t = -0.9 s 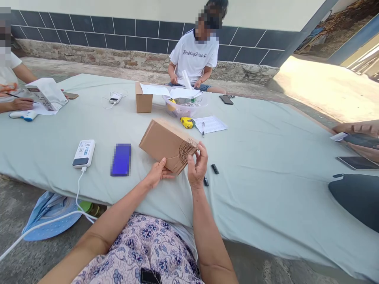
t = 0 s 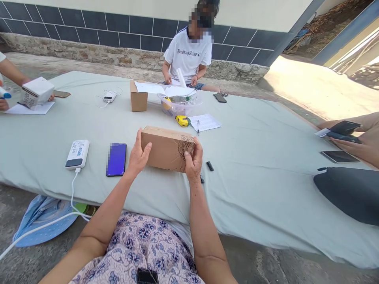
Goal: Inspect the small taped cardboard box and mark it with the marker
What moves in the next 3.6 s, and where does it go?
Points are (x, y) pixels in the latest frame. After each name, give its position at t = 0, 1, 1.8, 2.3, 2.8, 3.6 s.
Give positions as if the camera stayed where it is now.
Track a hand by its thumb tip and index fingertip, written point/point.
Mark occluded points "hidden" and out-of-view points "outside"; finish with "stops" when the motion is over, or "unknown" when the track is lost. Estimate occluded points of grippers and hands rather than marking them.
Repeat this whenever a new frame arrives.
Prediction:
small taped cardboard box with black scribbles: (168, 149) (169, 148) (169, 148) (168, 148) (169, 148) (167, 140)
black marker: (201, 177) hidden (206, 162) (194, 156) (214, 163) (198, 158)
right hand: (186, 152)/(193, 139) (189, 147)/(195, 137) (205, 164)/(204, 157) (190, 160)/(189, 152) (210, 161)/(207, 157) (191, 164)/(193, 158)

